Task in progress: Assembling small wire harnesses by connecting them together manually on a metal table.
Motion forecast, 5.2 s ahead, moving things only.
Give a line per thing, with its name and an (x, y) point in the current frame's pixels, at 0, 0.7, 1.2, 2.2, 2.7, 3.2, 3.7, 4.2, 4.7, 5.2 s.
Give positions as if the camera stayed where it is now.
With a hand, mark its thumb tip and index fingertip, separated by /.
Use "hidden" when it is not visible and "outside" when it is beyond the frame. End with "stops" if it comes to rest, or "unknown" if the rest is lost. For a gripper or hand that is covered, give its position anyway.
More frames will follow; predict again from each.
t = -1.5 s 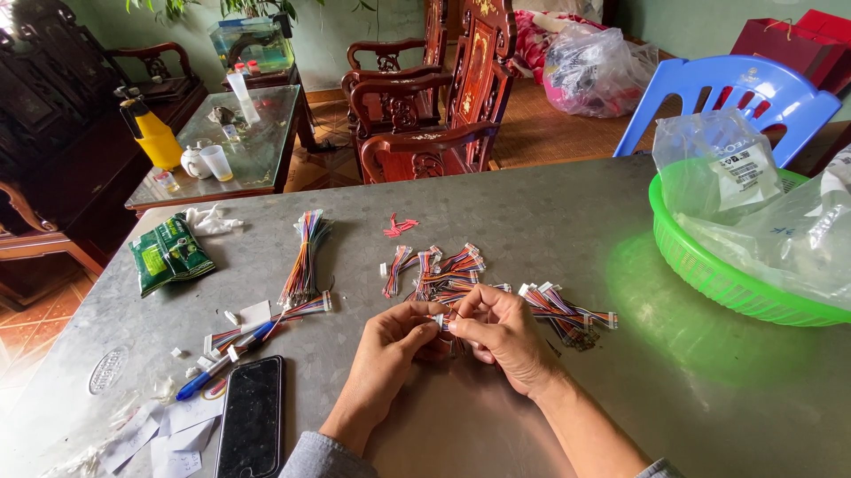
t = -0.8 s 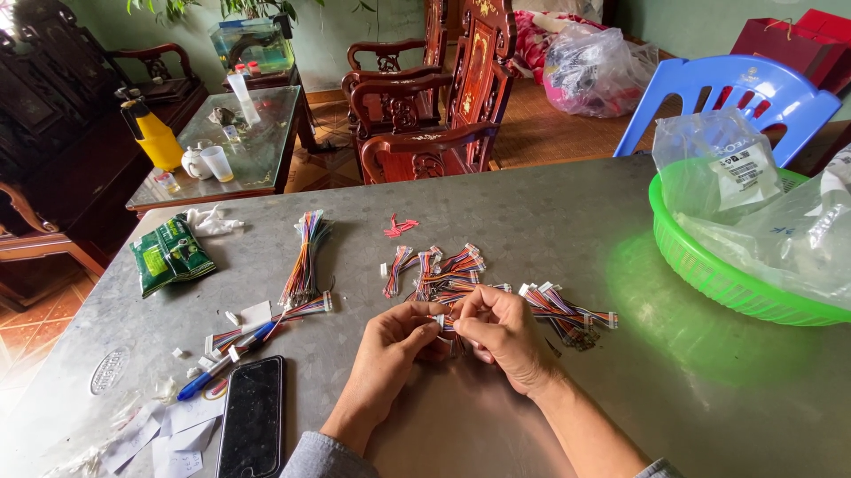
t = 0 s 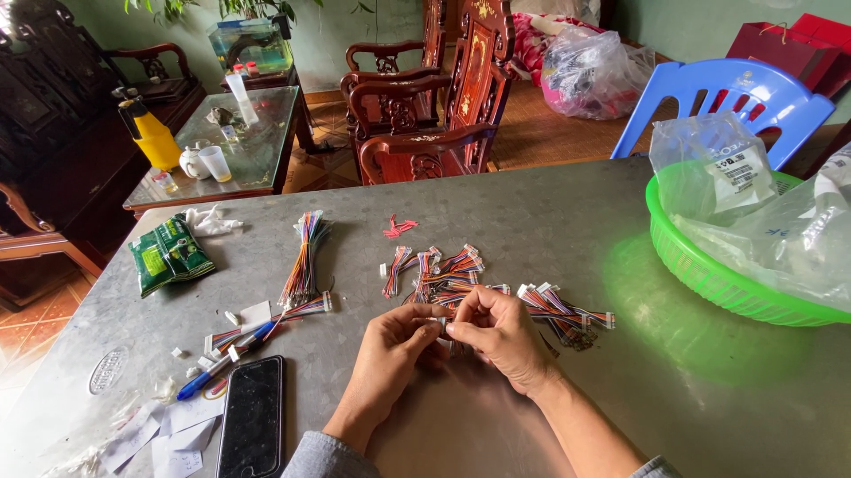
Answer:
multicolored wire harness with white plug: (449, 321) (468, 303) (459, 296) hidden hidden hidden hidden hidden hidden hidden
multicolored wire harness with white plug: hidden hidden hidden (464, 292) (465, 299) (479, 298) (468, 302) (459, 305) (451, 306) (452, 309)
left hand: (439, 323)/(451, 319) (356, 284)/(393, 305) (373, 283)/(408, 307) (445, 319)/(446, 320) (452, 333)/(451, 348) (430, 352)/(430, 324) (447, 344)/(441, 341) (433, 317)/(442, 312) (426, 312)/(432, 303) (430, 314)/(435, 309)
right hand: (447, 327)/(462, 329) (479, 306)/(477, 293) (471, 303)/(473, 297) (455, 308)/(458, 313) (454, 305)/(458, 315) (474, 291)/(476, 292) (465, 312)/(473, 308) (459, 311)/(467, 310) (451, 320)/(451, 320) (445, 325)/(449, 328)

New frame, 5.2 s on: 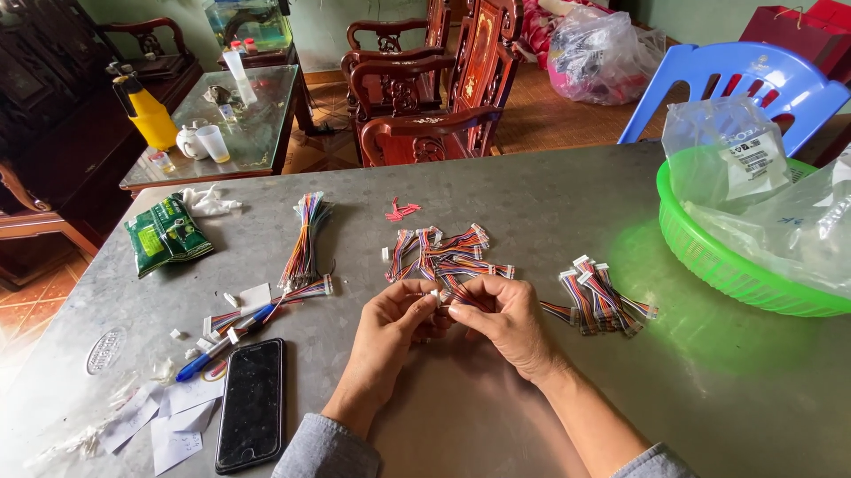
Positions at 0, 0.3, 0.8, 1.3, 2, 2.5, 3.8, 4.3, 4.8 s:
left hand: (434, 296)/(439, 291) (438, 299)/(441, 296) (440, 299)/(445, 295) (446, 305)/(451, 299) (445, 311)/(452, 293) (447, 301)/(448, 304) (444, 313)/(451, 292) (443, 315)/(451, 296) (445, 300)/(447, 306)

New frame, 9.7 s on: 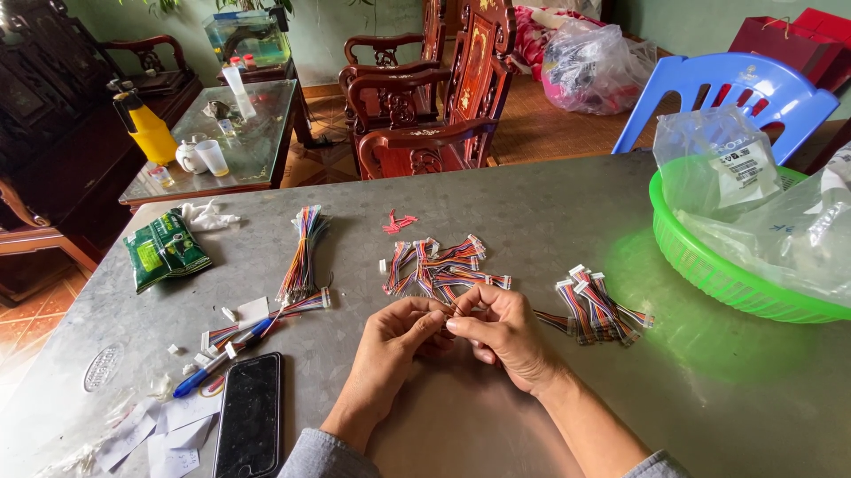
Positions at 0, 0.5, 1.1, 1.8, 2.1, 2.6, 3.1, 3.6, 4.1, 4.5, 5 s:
multicolored wire harness with white plug: (456, 311) (459, 311) (456, 312) (457, 315) (457, 315) (455, 316) (453, 318) (453, 317) (449, 304) (520, 303) (435, 301)
small white connector housing: (439, 314) (439, 314) (439, 316) (439, 318) (439, 318) (440, 318) (441, 320) (441, 319) (457, 306) hidden hidden
left hand: (443, 312)/(446, 320) (439, 321)/(448, 307) (439, 319)/(447, 314) (440, 320)/(448, 314) (439, 318)/(448, 313) (439, 318)/(449, 314) (439, 319)/(449, 315) (440, 320)/(449, 316) (443, 313)/(447, 291) (389, 286)/(397, 298) (400, 326)/(421, 308)
right hand: (449, 323)/(459, 321) (455, 322)/(467, 321) (449, 323)/(466, 323) (456, 325)/(470, 322) (453, 326)/(469, 324) (453, 322)/(464, 316) (457, 319)/(466, 325) (455, 324)/(468, 329) (461, 306)/(474, 312) (519, 286)/(522, 283) (437, 299)/(440, 302)

